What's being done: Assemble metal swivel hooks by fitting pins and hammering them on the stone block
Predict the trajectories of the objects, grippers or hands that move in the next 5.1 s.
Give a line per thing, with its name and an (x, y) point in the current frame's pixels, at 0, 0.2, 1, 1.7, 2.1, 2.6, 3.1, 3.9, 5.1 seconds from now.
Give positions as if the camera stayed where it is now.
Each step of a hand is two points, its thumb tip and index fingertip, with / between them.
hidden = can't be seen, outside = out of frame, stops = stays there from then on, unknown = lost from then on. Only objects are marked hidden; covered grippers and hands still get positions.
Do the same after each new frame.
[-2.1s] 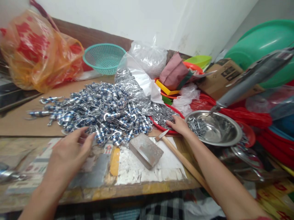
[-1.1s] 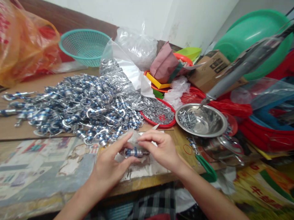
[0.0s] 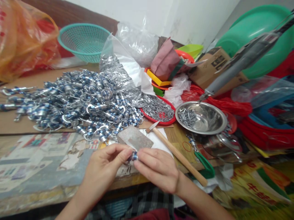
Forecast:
wooden-handled hammer: (172, 149) (172, 149) (172, 149) (172, 149) (172, 149) (163, 140) (156, 144) (160, 135) (165, 146)
left hand: (132, 151)/(133, 156) (130, 151)/(133, 156) (135, 151)/(126, 134) (134, 150)/(123, 131) (134, 151)/(124, 132) (133, 151)/(124, 132) (135, 151)/(123, 131) (134, 152)/(131, 141) (134, 150)/(138, 152)
right hand: (145, 172)/(133, 169) (146, 172)/(135, 169) (158, 118)/(154, 116) (144, 133)/(143, 135) (137, 152)/(130, 151) (165, 142)/(164, 132) (167, 161)/(159, 142) (161, 144)/(157, 133) (157, 107)/(156, 108)

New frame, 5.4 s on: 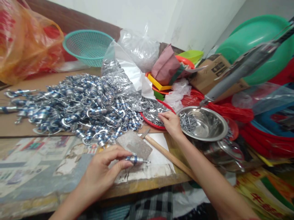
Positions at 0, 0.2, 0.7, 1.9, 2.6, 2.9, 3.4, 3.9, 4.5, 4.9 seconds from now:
blue and silver swivel hook: (134, 159) (134, 159) (136, 163) (130, 174) (132, 162) stops
left hand: (129, 160)/(134, 157) (128, 160)/(130, 145) (130, 165)/(134, 165) (128, 167)/(128, 172) (132, 155)/(123, 139) (131, 156)/(121, 137) stops
right hand: (158, 117)/(155, 116) (142, 146)/(138, 140) (137, 172)/(139, 156) (140, 177)/(128, 180) (153, 115)/(149, 115) (152, 114)/(151, 114) (155, 115)/(154, 117) (143, 153)/(133, 158) (131, 155)/(130, 143) (125, 151)/(122, 142)

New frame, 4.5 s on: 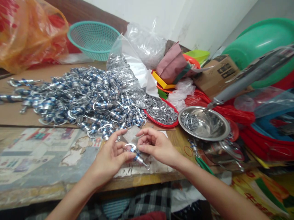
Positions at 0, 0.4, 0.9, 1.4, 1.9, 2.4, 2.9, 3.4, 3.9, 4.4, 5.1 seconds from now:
wooden-handled hammer: (169, 149) (169, 149) (164, 141) (154, 153) (172, 150) stops
blue and silver swivel hook: (137, 156) (136, 156) (138, 156) (138, 157) (137, 153) (139, 151) (137, 150) (143, 157) (139, 155) stops
left hand: (136, 151)/(128, 132) (136, 152)/(127, 133) (138, 151)/(127, 133) (138, 151)/(127, 132) (134, 150)/(133, 153) (136, 153)/(137, 148) (138, 153)/(141, 146) (140, 155)/(141, 160) (142, 166)/(139, 146) (140, 162)/(137, 151) (139, 155)/(127, 145)
right hand: (137, 149)/(135, 137) (131, 146)/(127, 136) (164, 147)/(163, 141) (171, 168)/(157, 152) (164, 126)/(160, 126) (163, 116)/(158, 115) (140, 150)/(137, 151) (152, 170)/(141, 166) (146, 162)/(141, 159) (164, 118)/(162, 117) (146, 150)/(137, 146)

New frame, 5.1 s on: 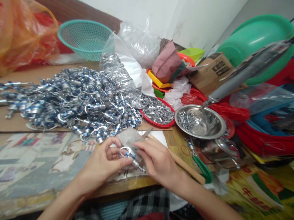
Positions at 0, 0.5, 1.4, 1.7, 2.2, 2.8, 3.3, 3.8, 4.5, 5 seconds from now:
wooden-handled hammer: (175, 157) (175, 157) (163, 143) (154, 152) (164, 146) (167, 151) stops
blue and silver swivel hook: (132, 159) (131, 157) (132, 160) (131, 159) (68, 167) outside outside hidden hidden hidden
blue and silver swivel hook: hidden hidden hidden hidden hidden (72, 124) (63, 147) (130, 148) (135, 157) (136, 160)
right hand: (141, 152)/(132, 149) (137, 154)/(130, 156) (166, 150)/(162, 141) (171, 168)/(157, 154) (166, 149)/(163, 142) (152, 116)/(151, 115) (159, 114)/(157, 114) (135, 144)/(137, 135) (139, 153)/(149, 146) (143, 170)/(133, 166)

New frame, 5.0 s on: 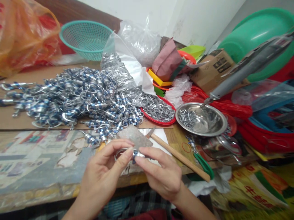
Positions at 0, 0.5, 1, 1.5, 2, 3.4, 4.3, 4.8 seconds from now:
wooden-handled hammer: (175, 153) (175, 153) (175, 153) (175, 153) hidden (158, 138) (161, 135) (180, 157)
left hand: (131, 150)/(133, 150) (132, 152)/(128, 142) (132, 149)/(124, 132) (133, 151)/(121, 141) (131, 151)/(119, 141) (131, 151)/(118, 142) (133, 150)/(126, 146) (133, 154)/(132, 156)
right hand: (143, 165)/(134, 160) (134, 164)/(130, 158) (160, 119)/(156, 116) (152, 118)/(149, 120) (132, 147)/(129, 150) (167, 152)/(159, 136) (158, 142)/(153, 130) (156, 115)/(155, 116)

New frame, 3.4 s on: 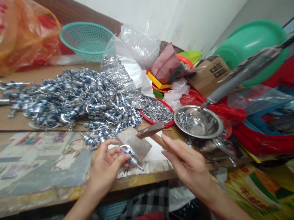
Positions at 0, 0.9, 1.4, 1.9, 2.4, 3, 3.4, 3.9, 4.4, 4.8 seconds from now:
wooden-handled hammer: (158, 140) (160, 138) (179, 159) stops
blue and silver swivel hook: (131, 158) (132, 156) (135, 157) (136, 153) (133, 155) (136, 160) (134, 162) (136, 160) (133, 159) (133, 160)
left hand: (131, 153)/(118, 143) (133, 152)/(126, 148) (133, 156)/(131, 158) (134, 155)/(133, 146) (134, 158)/(131, 147) (131, 157)/(134, 160) (130, 158)/(133, 162) (136, 157)/(129, 142) (134, 157)/(123, 145) (134, 156)/(124, 147)
right hand: (166, 154)/(159, 138) (157, 143)/(153, 132) (155, 117)/(154, 118) (139, 141)/(137, 143) (137, 147)/(136, 152) (141, 170)/(136, 163) (145, 167)/(134, 168) (140, 142)/(135, 141) (135, 141)/(130, 140) (131, 150)/(118, 145)

